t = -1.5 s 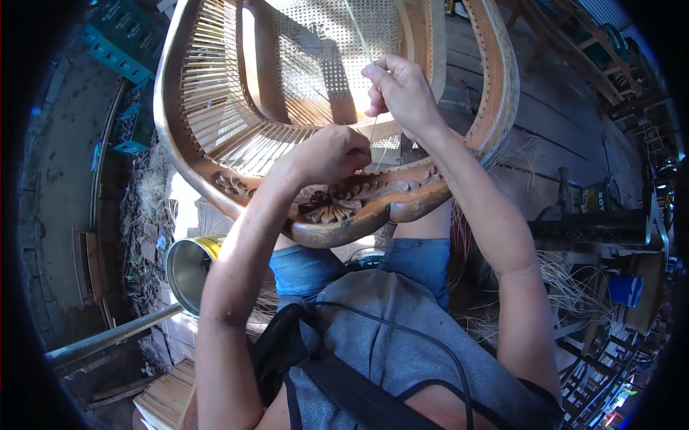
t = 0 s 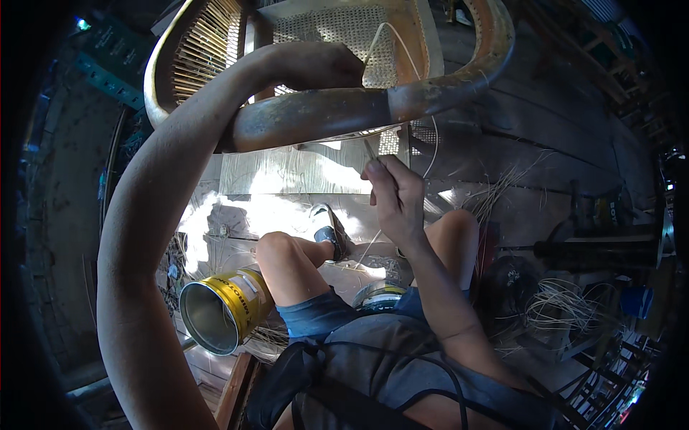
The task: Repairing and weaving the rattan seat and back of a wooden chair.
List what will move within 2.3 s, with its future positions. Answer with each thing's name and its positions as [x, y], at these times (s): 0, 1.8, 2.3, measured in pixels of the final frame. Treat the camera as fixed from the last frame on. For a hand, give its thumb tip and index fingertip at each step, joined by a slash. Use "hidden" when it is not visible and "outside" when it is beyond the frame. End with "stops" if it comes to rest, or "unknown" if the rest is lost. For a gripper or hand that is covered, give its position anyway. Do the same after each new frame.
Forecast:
long thin rattan strand: [415, 70] hidden outside
left hand: [357, 89]/[351, 87] outside [176, 13]/[184, 16]

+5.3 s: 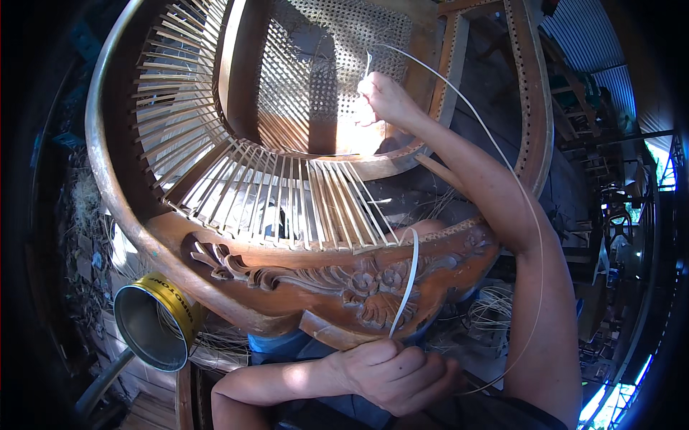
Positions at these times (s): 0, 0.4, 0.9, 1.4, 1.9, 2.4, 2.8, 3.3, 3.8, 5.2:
long thin rattan strand: [519, 183] [520, 184] [515, 185] [497, 188] [589, 252] [500, 142] [485, 146] [481, 101] [439, 68] [353, 182]
left hand: [448, 370]/[447, 361] [443, 366]/[446, 360] [445, 369]/[448, 361] [449, 374]/[446, 362] [468, 348]/[468, 335] [563, 89]/[530, 75] [560, 53]/[522, 37] [577, 33]/[537, 37] outside [376, 184]/[361, 187]
right hand: [361, 84]/[364, 95] [360, 86]/[363, 95] [355, 101]/[361, 101] [337, 143]/[344, 150] [432, 161]/[450, 168] [419, 288]/[413, 290] [372, 270]/[367, 273] [429, 354]/[432, 359] [360, 222]/[358, 217] [331, 196]/[330, 193]

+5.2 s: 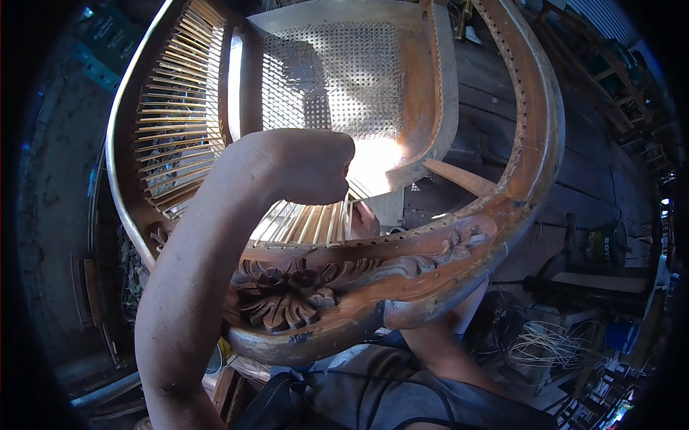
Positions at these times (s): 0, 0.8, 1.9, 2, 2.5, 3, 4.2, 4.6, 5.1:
long thin rattan strand: [353, 193] [332, 217] [342, 214] [353, 208] [365, 192] [367, 198] [362, 160] [362, 110] [364, 105]
left hand: [320, 182]/[318, 189] [311, 161]/[308, 173] [350, 161]/[340, 164] [363, 155]/[350, 164] [338, 175]/[326, 188] [343, 199]/[345, 202] outside [330, 1]/[321, 26] [350, 99]/[348, 116]
right hand: [353, 214]/[353, 212] [364, 208]/[357, 210] [368, 178]/[373, 178] [375, 212]/[379, 214] [353, 219]/[353, 219] [357, 208]/[354, 211] [377, 106]/[369, 105] [384, 118]/[374, 114] [382, 115]/[371, 113]

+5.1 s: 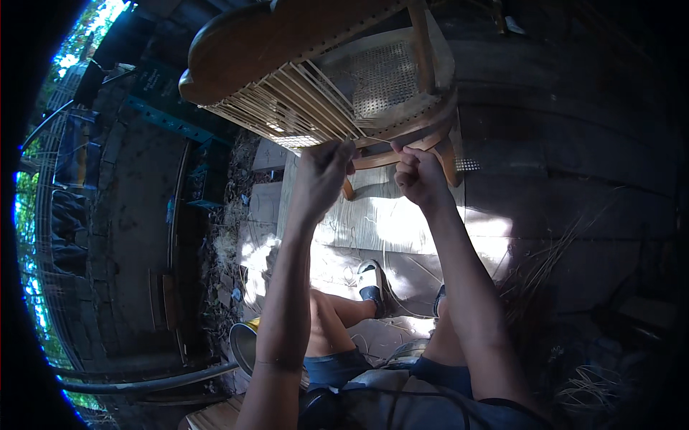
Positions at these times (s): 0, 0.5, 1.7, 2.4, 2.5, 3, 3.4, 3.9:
long thin rattan strand: [377, 141] [381, 141] [429, 166] [609, 389] [586, 423] [413, 411] [372, 314] [375, 307]
left hand: [350, 144]/[355, 160] [365, 148]/[371, 152] [378, 152]/[369, 137] [492, 331]/[502, 323] [442, 379]/[450, 379] [387, 401]/[401, 393] [400, 389]/[417, 378] [402, 375]/[418, 369]
right hand: [406, 145]/[394, 144] [409, 146]/[397, 145] [461, 191]/[451, 190] unknown

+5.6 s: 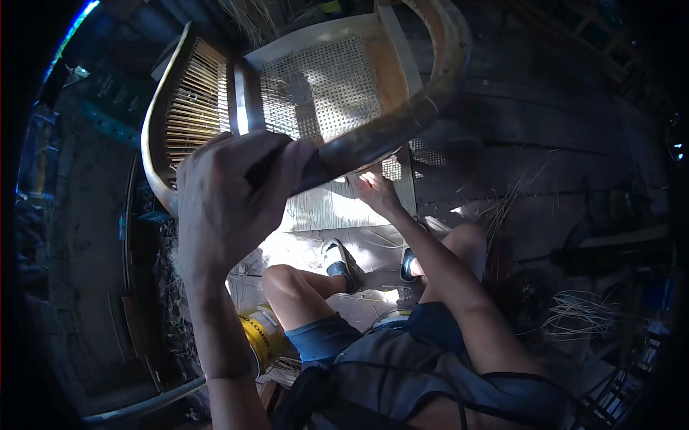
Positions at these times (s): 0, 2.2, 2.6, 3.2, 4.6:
long thin rattan strand: [357, 175] [241, 83] [294, 86] [342, 137] [457, 152]
left hand: [294, 141]/[280, 150] [180, 19]/[187, 17] [253, 52]/[246, 47] [311, 106]/[314, 102] [308, 71]/[303, 92]
right hand: [355, 181]/[359, 187] [330, 149]/[326, 136] [337, 114]/[331, 123] [318, 126]/[321, 134] [346, 186]/[344, 196]

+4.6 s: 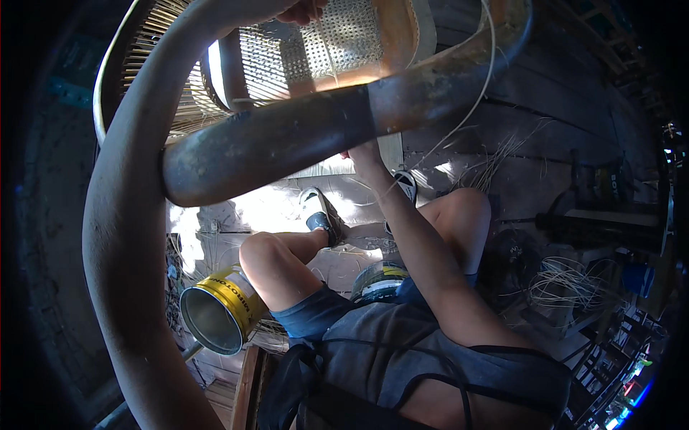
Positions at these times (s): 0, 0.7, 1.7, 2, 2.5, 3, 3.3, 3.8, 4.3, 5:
long thin rattan strand: [479, 97] [504, 103] [577, 120] hidden outside hidden outside outside outside [556, 18]
left hand: outside/[311, 4] outside/[317, 1] outside outside outside/[262, 27] outside/[248, 23] outside/[253, 23] [234, 3]/[235, 11] [206, 1]/[205, 40] [229, 15]/[230, 3]
right hand: [339, 126]/[337, 137] [350, 114]/[347, 123] [585, 319]/[575, 318] [596, 38]/[556, 51] [340, 94]/[355, 108] [343, 84]/[355, 104] [343, 96]/[359, 116] [337, 114]/[359, 133] [352, 104]/[364, 122] [349, 141]/[357, 144]

